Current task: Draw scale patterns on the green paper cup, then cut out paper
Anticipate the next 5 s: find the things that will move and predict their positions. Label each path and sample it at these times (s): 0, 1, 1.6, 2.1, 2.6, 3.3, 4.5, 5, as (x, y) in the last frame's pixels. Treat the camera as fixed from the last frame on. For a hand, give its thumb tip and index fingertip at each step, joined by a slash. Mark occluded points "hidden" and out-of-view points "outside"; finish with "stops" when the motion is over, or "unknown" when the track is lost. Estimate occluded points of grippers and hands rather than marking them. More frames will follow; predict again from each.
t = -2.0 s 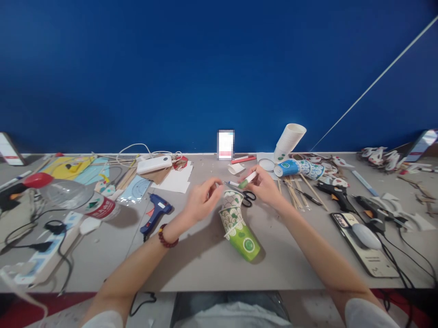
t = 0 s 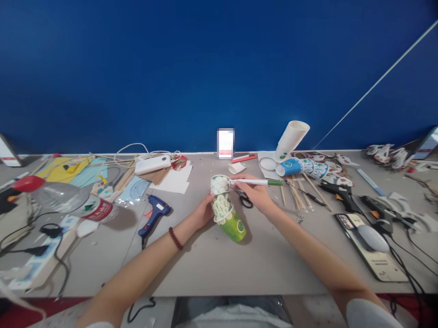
left hand: (216, 194)/(224, 191) (218, 195)/(220, 183) stops
right hand: (237, 181)/(233, 180) (232, 189)/(235, 189) (234, 191)/(236, 191) stops

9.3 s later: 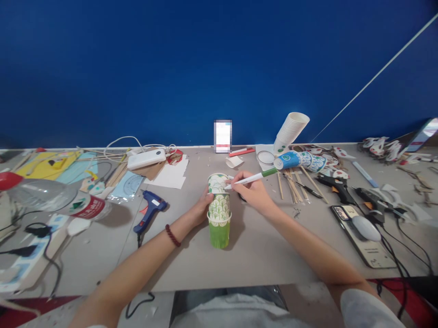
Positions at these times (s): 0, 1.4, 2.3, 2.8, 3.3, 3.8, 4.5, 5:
left hand: (215, 193)/(223, 180) (212, 191)/(224, 185) (214, 188)/(222, 190) stops

